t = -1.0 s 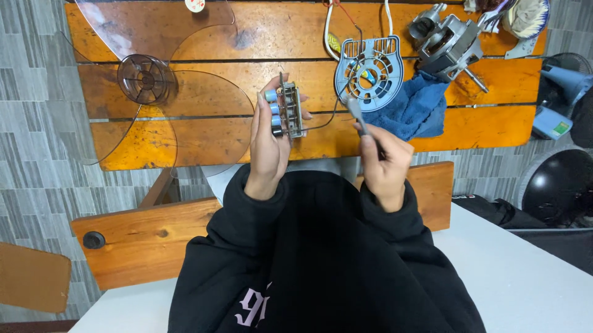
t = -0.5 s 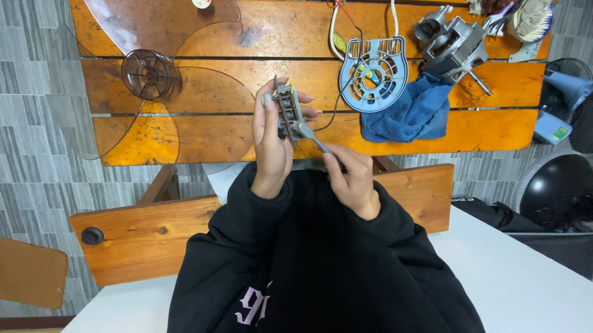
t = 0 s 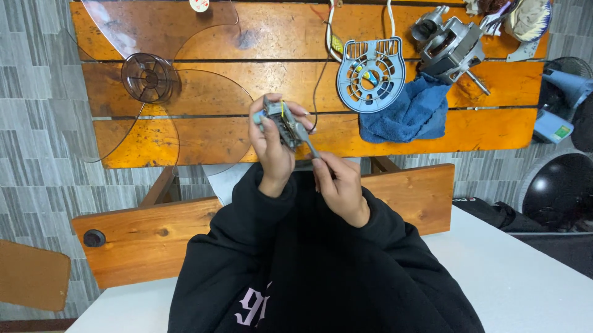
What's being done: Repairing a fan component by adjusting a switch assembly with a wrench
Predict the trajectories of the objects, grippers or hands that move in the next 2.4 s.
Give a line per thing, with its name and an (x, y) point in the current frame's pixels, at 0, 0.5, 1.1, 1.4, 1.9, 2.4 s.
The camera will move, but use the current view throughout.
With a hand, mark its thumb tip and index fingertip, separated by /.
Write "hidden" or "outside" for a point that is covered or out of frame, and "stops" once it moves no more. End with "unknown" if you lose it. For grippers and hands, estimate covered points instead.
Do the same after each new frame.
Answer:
switch assembly with blue buttons: (283, 123) (286, 124) (281, 121) (296, 113) (305, 116) (287, 134)
grey toothbrush: (315, 153) (316, 152) (340, 124) (366, 38) (365, 55) (365, 55)
blue cloth: (409, 112) (409, 112) (409, 112) (409, 112) (429, 110) (449, 112)
left hand: (264, 118)/(278, 97) (268, 120)/(285, 102) (259, 104)/(270, 86) (277, 105)/(283, 105) (297, 118)/(289, 117) (277, 141)/(265, 135)
right hand: (320, 156)/(306, 156) (316, 155)/(307, 151) (342, 134)/(341, 124) (370, 74)/(383, 45) (391, 115)/(405, 92) (430, 128)/(431, 130)

